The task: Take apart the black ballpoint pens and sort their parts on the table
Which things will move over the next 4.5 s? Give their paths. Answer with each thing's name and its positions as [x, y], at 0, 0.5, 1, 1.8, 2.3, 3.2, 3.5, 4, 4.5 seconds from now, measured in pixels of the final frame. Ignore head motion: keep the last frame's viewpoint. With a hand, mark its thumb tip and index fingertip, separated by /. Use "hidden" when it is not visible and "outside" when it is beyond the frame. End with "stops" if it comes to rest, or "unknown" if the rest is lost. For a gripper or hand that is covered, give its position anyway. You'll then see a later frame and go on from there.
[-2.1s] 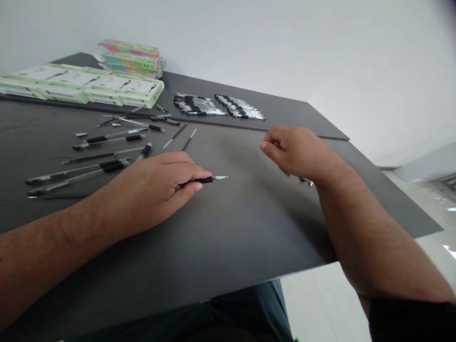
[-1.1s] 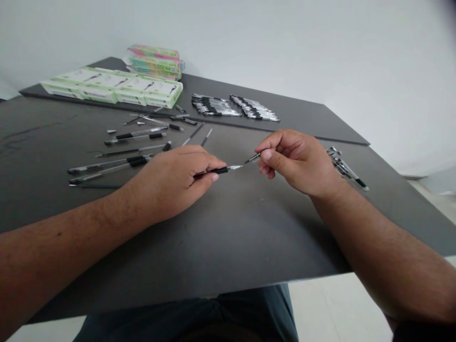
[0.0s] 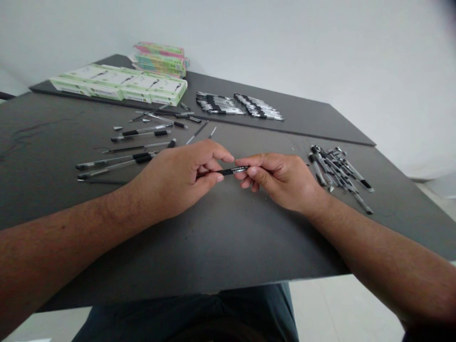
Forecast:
black ballpoint pen: [218, 173] [227, 162] [248, 129] [269, 119] [266, 116] [266, 116] [266, 116] [266, 116] hidden
clear pen cap with black clip: [242, 169] [248, 143] [241, 101] hidden hidden hidden hidden hidden hidden
clear pen barrel with black grip: hidden hidden hidden hidden hidden [322, 152] [295, 148] [224, 160] [245, 195]
thin ink refill: [212, 134] [212, 134] [212, 134] [212, 134] [212, 134] [212, 134] [212, 134] [212, 134] [205, 147]
left hand: [216, 177]/[228, 163] [233, 165]/[229, 145] [232, 168]/[217, 136] [226, 187]/[234, 162] [227, 187]/[235, 174] [226, 183]/[234, 169] [227, 174]/[233, 164] [225, 171]/[222, 178] [236, 206]/[236, 209]
right hand: [241, 170]/[229, 167] [216, 193]/[223, 183] [245, 155]/[248, 154] [274, 121]/[273, 119] [311, 124]/[308, 123] [315, 161]/[311, 157] [286, 146]/[286, 144] [221, 166]/[235, 163] [216, 148]/[204, 149]

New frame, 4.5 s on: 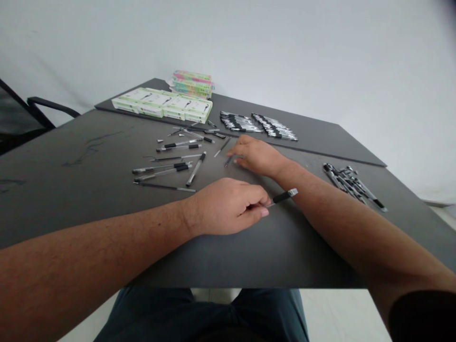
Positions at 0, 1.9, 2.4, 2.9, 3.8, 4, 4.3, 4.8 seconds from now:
clear pen barrel with black grip: [271, 202] [256, 182] [254, 181] [255, 180] [252, 181] [252, 181] [253, 179] [245, 174]
thin ink refill: [229, 159] hidden [263, 169] [262, 169] [258, 170] [257, 169] [257, 168] [251, 164]
silver pen tip cone: hidden hidden hidden [343, 203] [343, 203] [343, 203] [342, 205] [322, 188]
left hand: [263, 212]/[263, 214] [255, 189]/[255, 190] [257, 188]/[251, 192] [257, 189]/[251, 191] [257, 190]/[250, 190] [257, 190]/[250, 189] [255, 191]/[251, 187] [248, 183]/[243, 181]

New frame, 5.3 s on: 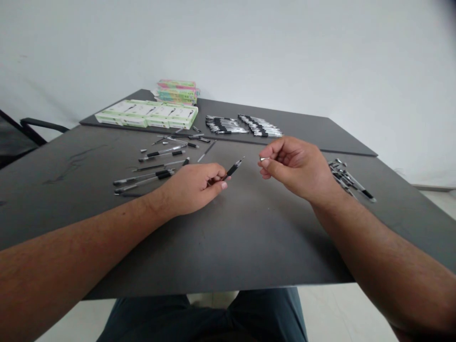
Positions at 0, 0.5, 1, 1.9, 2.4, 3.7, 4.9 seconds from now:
clear pen barrel with black grip: [225, 177] [226, 181] [227, 183] stops
silver pen tip cone: [263, 160] [261, 165] [254, 171] [251, 177] [251, 179] stops
left hand: [225, 185]/[222, 186] [225, 188]/[223, 190] [224, 188]/[226, 189] stops
right hand: [256, 162]/[260, 159] [259, 169]/[260, 169] [263, 173]/[256, 174] [261, 179]/[250, 179] [248, 177]/[256, 184] [250, 184]/[257, 186] [248, 184]/[254, 191]

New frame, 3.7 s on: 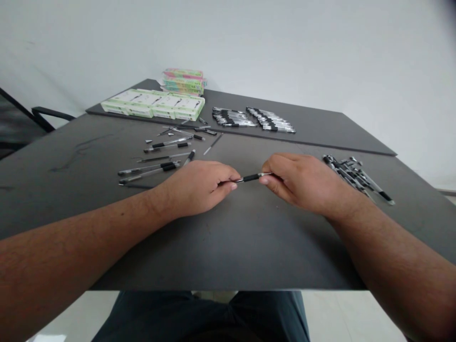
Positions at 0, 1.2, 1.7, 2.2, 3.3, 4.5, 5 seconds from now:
clear pen barrel with black grip: [239, 181] [236, 180] [241, 173] [243, 172] [237, 167] [232, 169] [232, 169]
silver pen tip cone: [262, 175] [259, 177] [269, 167] [276, 162] [264, 157] [257, 160] [258, 160]
clear pen cap with black clip: hidden hidden hidden [212, 133] [252, 132] [274, 153] [273, 158]
left hand: [233, 183]/[238, 183] [231, 181]/[235, 182] [233, 177]/[238, 177] [235, 176]/[244, 176] [230, 172]/[237, 170] [228, 174]/[231, 172] [228, 174]/[232, 173]
right hand: [259, 179]/[266, 182] [256, 179]/[262, 187] [272, 133]/[265, 150] [210, 137]/[214, 133] [253, 138]/[254, 138] [281, 155]/[275, 153] [277, 159]/[281, 157]

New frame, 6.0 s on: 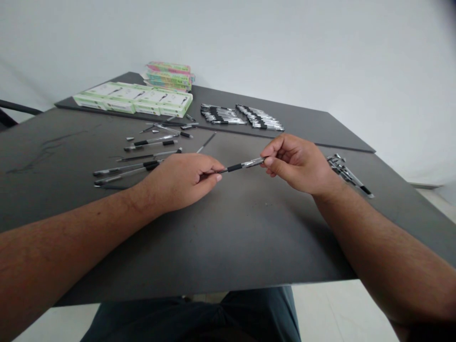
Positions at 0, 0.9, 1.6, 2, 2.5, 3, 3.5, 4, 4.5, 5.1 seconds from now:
clear pen barrel with black grip: [223, 170] [223, 172] [223, 173] [222, 173] [227, 157] [263, 127] [278, 133] [266, 126] [265, 124] [268, 122]
clear pen cap with black clip: [255, 161] [250, 166] [249, 167] [248, 167] [232, 134] [258, 113] [268, 133] hidden hidden hidden
left hand: [217, 175]/[223, 172] [218, 176]/[224, 175] [218, 177]/[222, 180] [217, 177]/[220, 181] [229, 167]/[226, 174] [231, 187]/[237, 156] [227, 194]/[239, 171] [227, 195]/[239, 174] [227, 196]/[241, 175] [228, 195]/[240, 181]
right hand: [258, 164]/[263, 159] [253, 171]/[261, 165] [252, 172]/[261, 167] [249, 171]/[261, 167] [229, 178]/[233, 172] [262, 146]/[262, 141] [282, 136]/[278, 135] [267, 129]/[267, 128] [268, 127]/[267, 126] [336, 142]/[333, 141]

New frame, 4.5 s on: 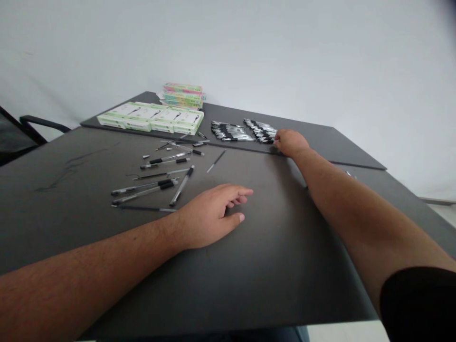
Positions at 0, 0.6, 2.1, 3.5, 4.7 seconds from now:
clear pen cap with black clip: [334, 209] [334, 209] [334, 209] [334, 209] [258, 197]
pile of black and clear pen parts: [360, 199] [360, 199] [335, 189] [310, 190] hidden
left hand: [240, 216]/[253, 194] [241, 215]/[252, 201] [242, 216]/[249, 199] [241, 218]/[251, 201] [234, 192]/[243, 190]
right hand: [276, 143]/[275, 141] [347, 161]/[343, 159] [314, 187]/[315, 172] [309, 187]/[303, 181] [263, 192]/[253, 189]

